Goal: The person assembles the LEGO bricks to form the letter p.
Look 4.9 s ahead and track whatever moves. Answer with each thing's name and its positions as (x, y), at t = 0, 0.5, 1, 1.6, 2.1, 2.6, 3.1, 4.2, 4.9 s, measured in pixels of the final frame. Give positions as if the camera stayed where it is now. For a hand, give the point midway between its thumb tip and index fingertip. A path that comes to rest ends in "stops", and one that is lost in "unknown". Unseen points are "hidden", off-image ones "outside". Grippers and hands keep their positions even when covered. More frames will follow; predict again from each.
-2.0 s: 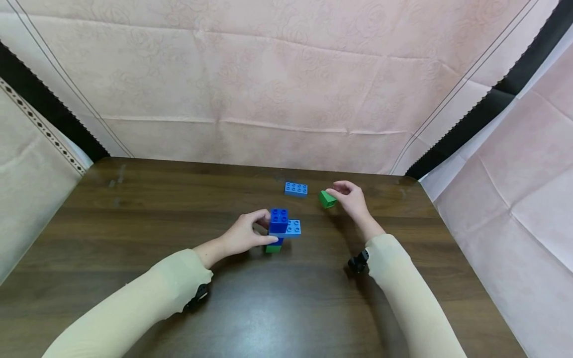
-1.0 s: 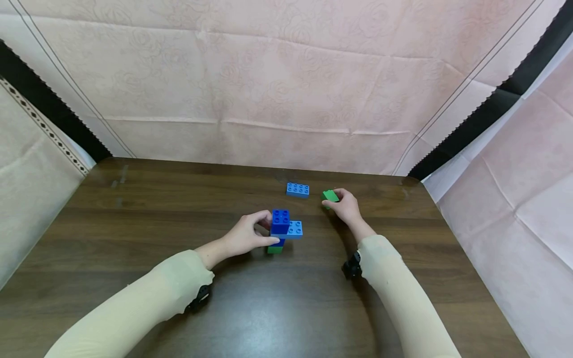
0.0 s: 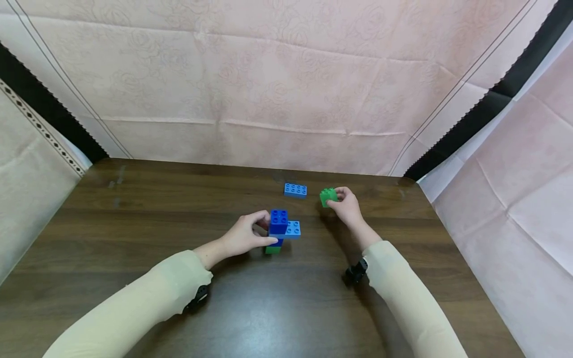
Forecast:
green square LEGO brick: (328, 197) (325, 196) (323, 197) (316, 207) (305, 219) stops
right hand: (329, 196) (324, 195) (322, 196) (313, 207) (301, 217) (298, 220) stops

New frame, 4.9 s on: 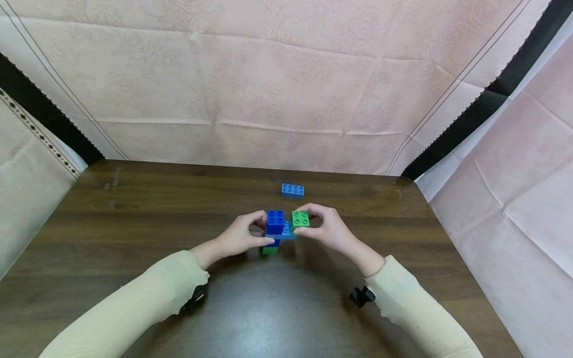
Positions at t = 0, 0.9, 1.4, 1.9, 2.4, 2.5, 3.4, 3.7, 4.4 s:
light blue flat LEGO brick: (293, 190) (293, 190) (293, 190) (293, 190) (293, 190) (293, 190) (296, 191) (302, 187) (309, 185)
right hand: (292, 222) (308, 201) (311, 189) (304, 187) (297, 188) (296, 188) (297, 192) (302, 189) (310, 185)

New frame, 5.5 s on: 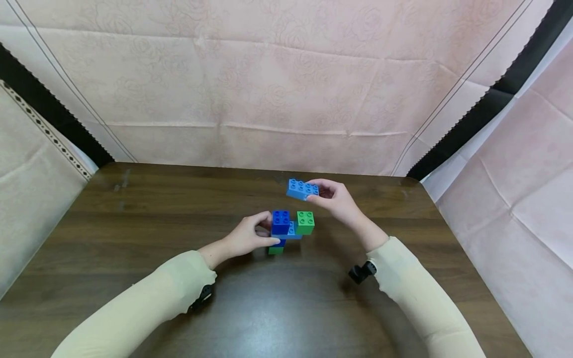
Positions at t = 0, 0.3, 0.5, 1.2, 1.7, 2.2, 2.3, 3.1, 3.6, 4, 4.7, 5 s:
light blue flat LEGO brick: (303, 190) (298, 195) (296, 199) (294, 204) (292, 210) stops
right hand: (305, 191) (301, 196) (298, 200) (297, 205) (294, 211) (293, 213) (292, 213) (280, 212) (280, 213) (295, 213) stops

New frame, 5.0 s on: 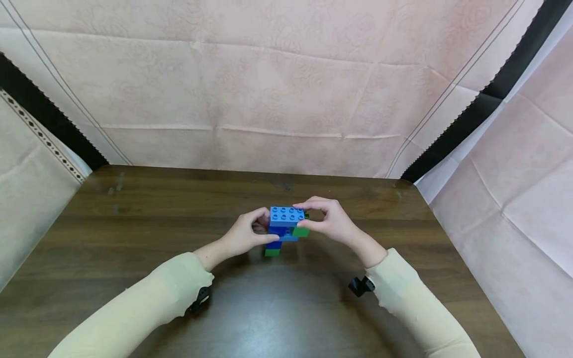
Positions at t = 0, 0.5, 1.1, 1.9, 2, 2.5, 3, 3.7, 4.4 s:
green square LEGO brick: (301, 228) (302, 228) (303, 226) (306, 215) (305, 213) (306, 206) (305, 209) (298, 217) (296, 221)
light blue flat LEGO brick: (286, 216) (288, 217) (289, 212) (291, 198) (290, 195) (294, 189) (291, 194) (284, 205) (282, 209)
blue and green LEGO stack: (277, 238) (277, 238) (279, 240) (282, 233) (282, 231) (283, 224) (283, 228) (280, 235) (278, 238)
left hand: (274, 230) (274, 235) (270, 249) (276, 243) (275, 239) (275, 236) (276, 241) (273, 248) (273, 251)
right hand: (293, 216) (293, 217) (297, 212) (298, 196) (298, 195) (301, 192) (299, 197) (295, 209) (292, 213)

